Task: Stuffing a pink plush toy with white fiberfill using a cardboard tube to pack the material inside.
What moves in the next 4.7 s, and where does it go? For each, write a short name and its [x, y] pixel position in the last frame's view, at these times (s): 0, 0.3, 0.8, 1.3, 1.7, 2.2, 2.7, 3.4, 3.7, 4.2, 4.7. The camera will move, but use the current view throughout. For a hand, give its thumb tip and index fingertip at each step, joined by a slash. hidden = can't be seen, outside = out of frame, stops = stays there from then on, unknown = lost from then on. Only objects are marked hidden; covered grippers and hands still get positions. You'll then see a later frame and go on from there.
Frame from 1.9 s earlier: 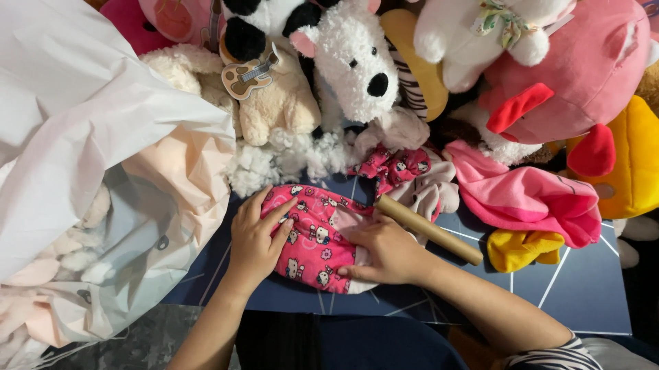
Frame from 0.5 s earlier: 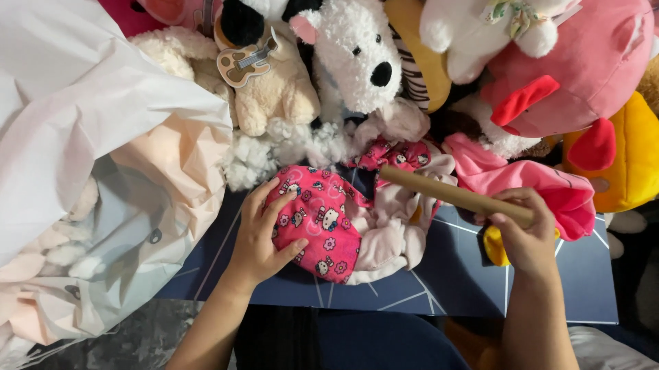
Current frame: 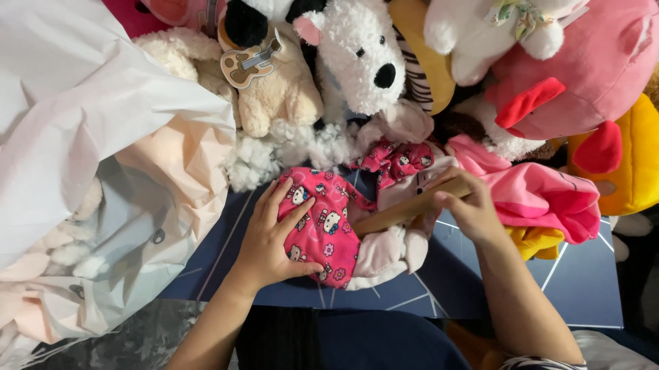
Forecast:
pink Hello Kitty plush shell: [335, 226] [334, 228] [332, 227] [330, 213] [329, 222] stops
cardboard tube: [410, 209] [399, 213] [408, 210] [405, 216] [410, 225] [395, 235] [377, 246] [377, 238] [367, 244] [392, 237] [417, 230]
left hand: [327, 272]/[314, 201] [323, 265]/[311, 199] [322, 276]/[299, 290] [306, 255]/[298, 260] [351, 298]/[325, 299] [334, 271]/[318, 288] [346, 281]/[337, 288] [341, 280]/[330, 288] [347, 283]/[337, 288] [347, 282]/[332, 291] [344, 285]/[324, 293]
right hand: [431, 191]/[429, 178] [419, 202]/[414, 193] [442, 196]/[437, 192] [449, 203]/[441, 198] [457, 208]/[448, 206] [420, 236]/[414, 227] [383, 257]/[380, 238] [396, 240]/[384, 226] [372, 253]/[364, 228] [410, 243]/[396, 223] [452, 231]/[442, 220]

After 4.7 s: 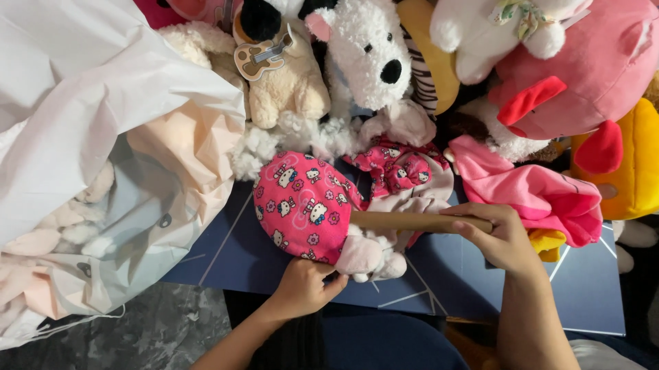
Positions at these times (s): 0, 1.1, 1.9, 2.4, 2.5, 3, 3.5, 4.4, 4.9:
pink Hello Kitty plush shell: [329, 209] [327, 212] [321, 206] [320, 207] [314, 212] [320, 213] [319, 209] [320, 210] [336, 201]
cardboard tube: [419, 222] [393, 231] [400, 214] [389, 211] [372, 211] [384, 204] [414, 203] [392, 211] [412, 226]
left hand: [345, 275]/[325, 283] [347, 273]/[341, 271] [348, 263]/[335, 266] [347, 264]/[336, 267] [347, 265]/[335, 269] [358, 275]/[353, 268] [274, 268]/[267, 282] [301, 247]/[321, 234] [333, 267]/[345, 266]
right hand: [454, 223]/[443, 214] [413, 231]/[403, 221] [421, 211]/[414, 203] [409, 210]/[397, 199] [393, 215]/[382, 200] [404, 206]/[393, 193] [451, 200]/[441, 190] [416, 206]/[404, 198] [436, 217]/[424, 212]

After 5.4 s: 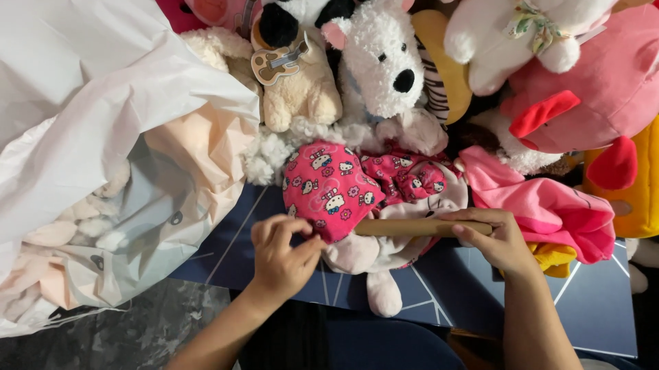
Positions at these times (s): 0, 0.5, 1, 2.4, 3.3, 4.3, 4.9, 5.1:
pink Hello Kitty plush shell: [352, 195] [349, 198] [339, 203] [331, 213] [333, 216] [342, 223] [338, 224] [344, 218]
cardboard tube: [422, 228] [412, 238] [372, 252] [363, 257] [441, 229] [442, 183] [429, 182] [427, 179]
left hand: [317, 236]/[321, 247] [349, 264]/[363, 256] [350, 270]/[359, 267] [376, 306]/[386, 304] [326, 261]/[330, 243] [331, 247]/[345, 223] [328, 246]/[335, 219] [337, 265]/[352, 249]
right hand: [449, 224]/[441, 214] [446, 237]/[436, 224] [398, 252]/[388, 234] [391, 257]/[383, 242] [476, 227]/[472, 217] [484, 193]/[480, 188] [481, 194]/[472, 190] [479, 193]/[468, 188]

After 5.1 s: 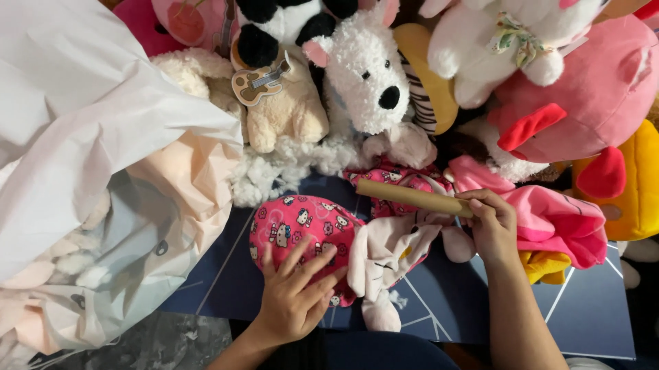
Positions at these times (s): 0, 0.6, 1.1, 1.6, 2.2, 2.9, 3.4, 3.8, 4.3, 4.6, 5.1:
cardboard tube: [418, 198] [405, 199] [417, 213] [417, 213] [417, 213] [417, 213] [396, 195] [489, 191] [470, 194] [456, 195] [456, 195]
white fiberfill clump: [334, 157] [334, 157] [334, 157] [334, 157] [328, 156] [386, 147] [352, 161] [352, 161] [352, 161] [341, 165] [363, 156]
tiny fiberfill tuft: [398, 299] [398, 299] [393, 292] [445, 234] hidden hidden hidden hidden hidden hidden hidden
left hand: [330, 290]/[346, 271] [348, 274]/[342, 269] [344, 274]/[335, 274] [325, 284]/[331, 274] [283, 258]/[271, 236] [284, 257]/[278, 236] stops
right hand: [471, 203]/[460, 198] [443, 206]/[442, 194] [393, 299]/[387, 288] [452, 240]/[448, 232] [334, 174]/[315, 143] [385, 162]/[382, 147] [415, 199]/[413, 166] [502, 223]/[508, 205] [459, 203]/[461, 186] [330, 192]/[348, 139] [364, 166]/[369, 148]

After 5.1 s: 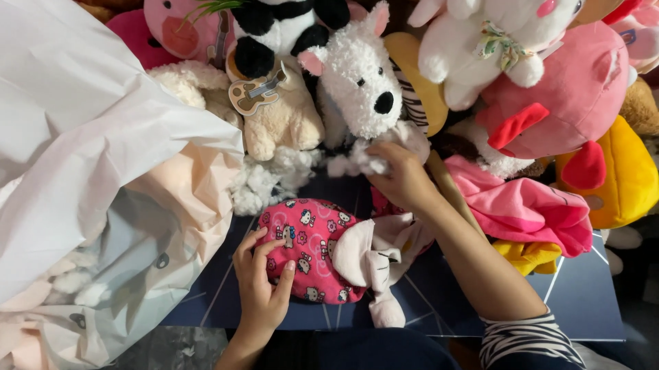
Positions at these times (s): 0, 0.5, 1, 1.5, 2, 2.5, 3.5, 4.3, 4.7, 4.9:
white fiberfill clump: [360, 160] [387, 165] [411, 187] [391, 215] [392, 206] [367, 247] [388, 213] [357, 224] [352, 213] hidden
right hand: [361, 171]/[365, 152] [393, 169]/[395, 157] [416, 190]/[409, 173] [394, 242]/[374, 191] [413, 228]/[398, 193] [376, 254]/[355, 236] [404, 222]/[396, 218] [369, 240]/[351, 212] [358, 233]/[350, 237] [350, 254]/[350, 255]

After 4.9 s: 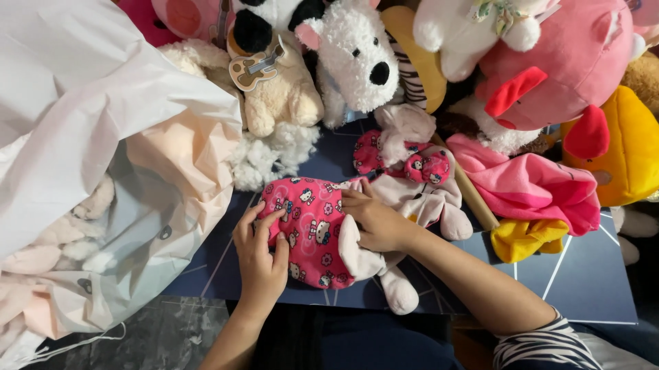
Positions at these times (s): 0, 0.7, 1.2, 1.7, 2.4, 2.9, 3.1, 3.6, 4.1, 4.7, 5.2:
white fiberfill clump: [293, 146] [293, 146] [293, 146] [293, 146] [288, 151] [338, 145] [367, 181] [343, 189] [357, 185] hidden hidden
left hand: [278, 235]/[283, 214] [277, 235]/[281, 214] [290, 239]/[277, 209] [314, 252]/[283, 205] [306, 247]/[279, 206] [306, 247]/[279, 205] [307, 246]/[281, 205] [313, 251]/[282, 206] [314, 248]/[283, 205] [313, 252]/[285, 206] [303, 243]/[278, 204]
right hand: [346, 227]/[346, 229] [337, 232]/[344, 232] [337, 215]/[349, 222] [340, 211]/[349, 212] [286, 169]/[268, 138] [352, 156]/[343, 145] [384, 183]/[377, 179] [346, 212]/[359, 210] [358, 208]/[355, 168] [326, 215]/[331, 214] [341, 197]/[344, 193]

